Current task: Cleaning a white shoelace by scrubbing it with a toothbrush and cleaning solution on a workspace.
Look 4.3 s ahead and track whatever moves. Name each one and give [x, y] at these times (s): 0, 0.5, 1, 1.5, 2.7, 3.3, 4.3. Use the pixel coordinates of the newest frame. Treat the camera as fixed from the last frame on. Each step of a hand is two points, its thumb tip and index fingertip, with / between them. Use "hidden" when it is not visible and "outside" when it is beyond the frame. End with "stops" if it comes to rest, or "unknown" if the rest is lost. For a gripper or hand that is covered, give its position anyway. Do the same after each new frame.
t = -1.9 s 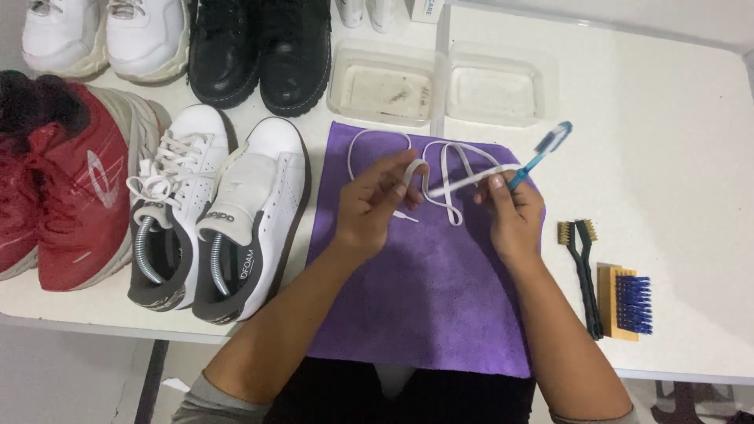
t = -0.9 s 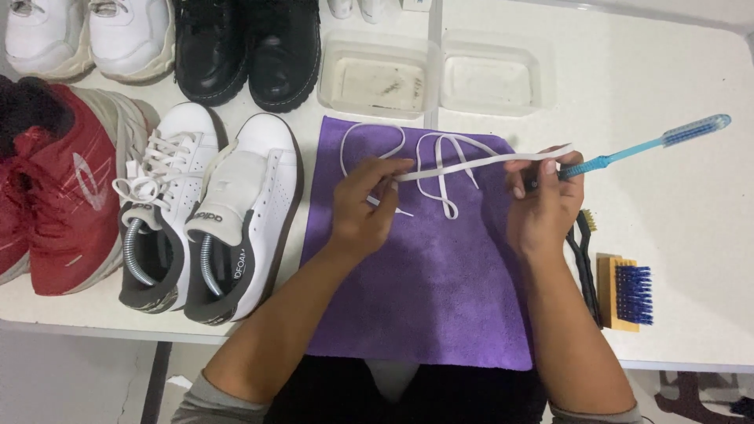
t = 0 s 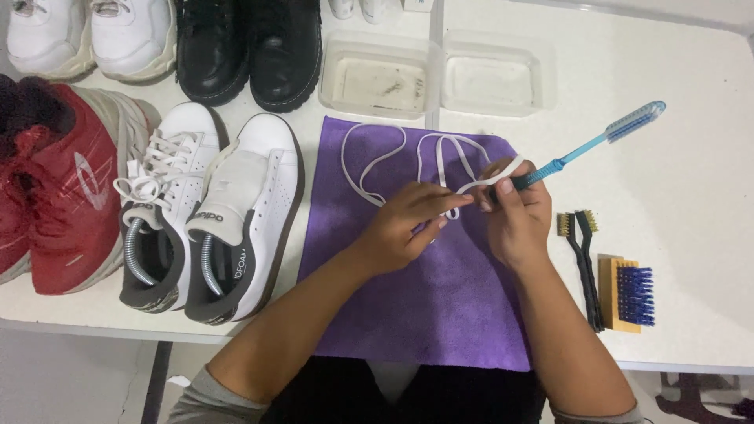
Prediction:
white shoelace: [443, 183] [432, 186] [404, 181] [407, 185] [411, 178] stops
blue toothbrush: [570, 158] [517, 152] [463, 175] [459, 173] [448, 186] [446, 191] [470, 173]
left hand: [443, 216]/[468, 195] [429, 212]/[441, 173] [408, 195]/[402, 140] [406, 198]/[414, 150] [399, 200]/[421, 153] [405, 202]/[430, 154] [404, 202]/[423, 151]
right hand: [503, 177]/[502, 178] [478, 185]/[472, 176] [468, 178]/[470, 173] [476, 175]/[485, 169] [460, 185]/[469, 178] [457, 186]/[466, 182] [483, 176]/[491, 169]

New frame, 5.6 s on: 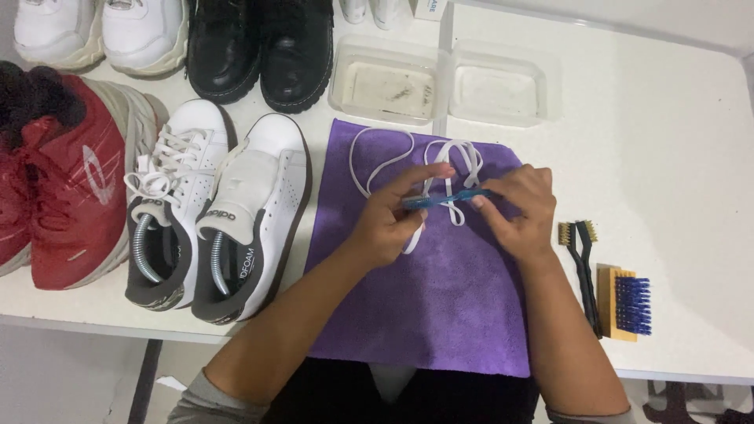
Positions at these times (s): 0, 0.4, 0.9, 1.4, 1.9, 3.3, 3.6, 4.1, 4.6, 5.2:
blue toothbrush: [459, 196] [468, 187] [464, 190] [455, 195] [475, 184] [470, 189] [474, 184] [467, 191] [476, 181] [481, 182]
right hand: [470, 193]/[479, 187] [482, 188]/[489, 180] [478, 189]/[486, 184] [468, 193]/[475, 186] [486, 182]/[492, 179] [478, 191]/[484, 185] [482, 185]/[488, 180] [480, 187]/[486, 183] [486, 184]/[494, 176] [494, 181]/[500, 178]

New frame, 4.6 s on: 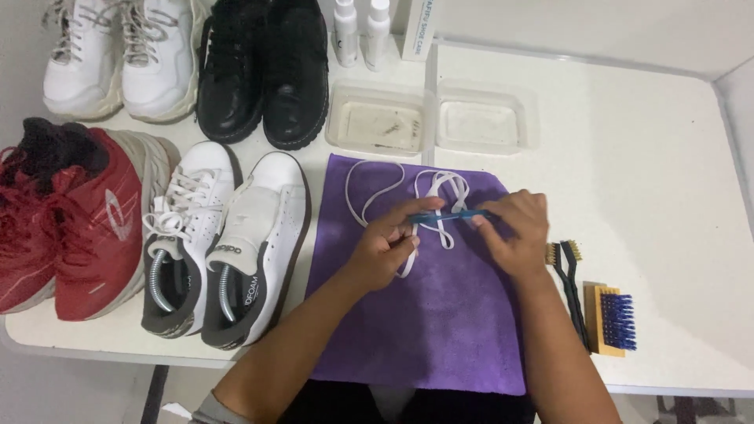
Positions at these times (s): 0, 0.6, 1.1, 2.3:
blue toothbrush: [462, 214] [466, 215] [450, 226] [467, 216]
right hand: [470, 217]/[478, 209] [477, 214]/[483, 211] [458, 223]/[465, 219] [476, 214]/[480, 212]

